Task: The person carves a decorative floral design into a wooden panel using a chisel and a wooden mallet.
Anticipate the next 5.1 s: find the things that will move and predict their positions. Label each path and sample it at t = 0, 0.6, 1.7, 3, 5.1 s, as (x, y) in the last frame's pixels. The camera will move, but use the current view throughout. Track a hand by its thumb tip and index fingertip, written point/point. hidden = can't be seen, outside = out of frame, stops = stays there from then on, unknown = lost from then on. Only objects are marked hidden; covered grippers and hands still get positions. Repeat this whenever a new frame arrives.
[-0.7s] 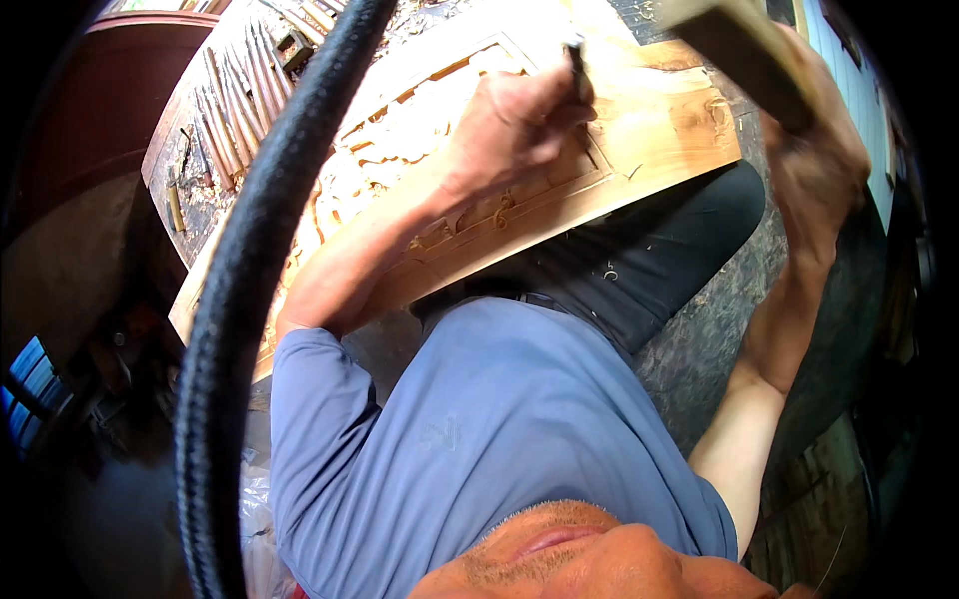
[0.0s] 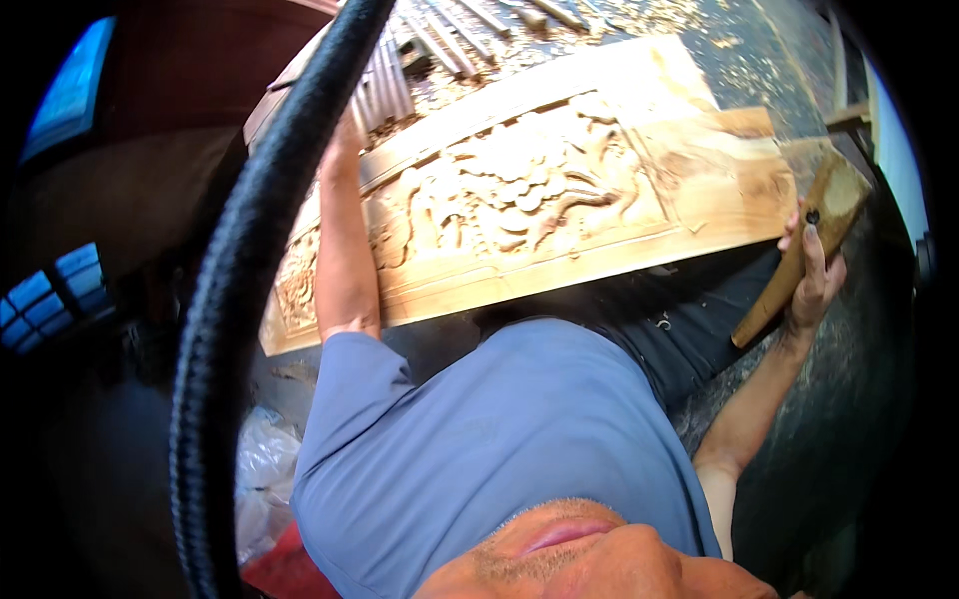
wooden mallet: (814, 232) (806, 229) (827, 249) (750, 151) hidden
dark metal chisel: (288, 84) (358, 48) (605, 135) (667, 157) (660, 130)
left hand: (329, 70)/(329, 71) (416, 50)/(417, 46) (639, 164)/(640, 151) (668, 171)/(665, 160) (668, 166)/(666, 156)
right hand: (810, 228)/(800, 203) (803, 222)/(790, 216) (823, 241)/(819, 202) (781, 172)/(782, 103) unknown

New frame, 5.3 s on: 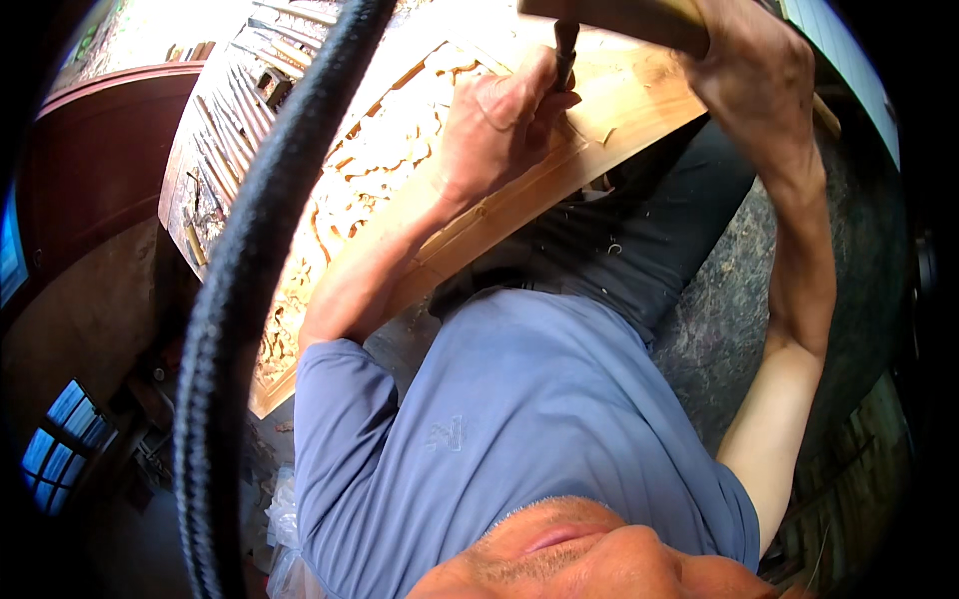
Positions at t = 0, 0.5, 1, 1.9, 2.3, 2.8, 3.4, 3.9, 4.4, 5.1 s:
wooden mallet: (652, 21) (756, 15) (809, 72) (806, 66) (807, 80) (658, 39) (848, 74) (815, 87) (675, 44) (862, 125)
dark metal chisel: (565, 57) (525, 56) (542, 61) (562, 68) (560, 70) (588, 88) (550, 69) (567, 72) (598, 101) (572, 77)
left hand: (545, 95)/(546, 86) (545, 88)/(547, 80) (563, 91)/(559, 78) (565, 101)/(564, 92) (568, 101)/(561, 94) (577, 116)/(577, 104) (570, 102)/(566, 93) (570, 111)/(574, 102) (582, 127)/(585, 111) (578, 114)/(579, 101)
right hand: (698, 5)/outside outside unknown

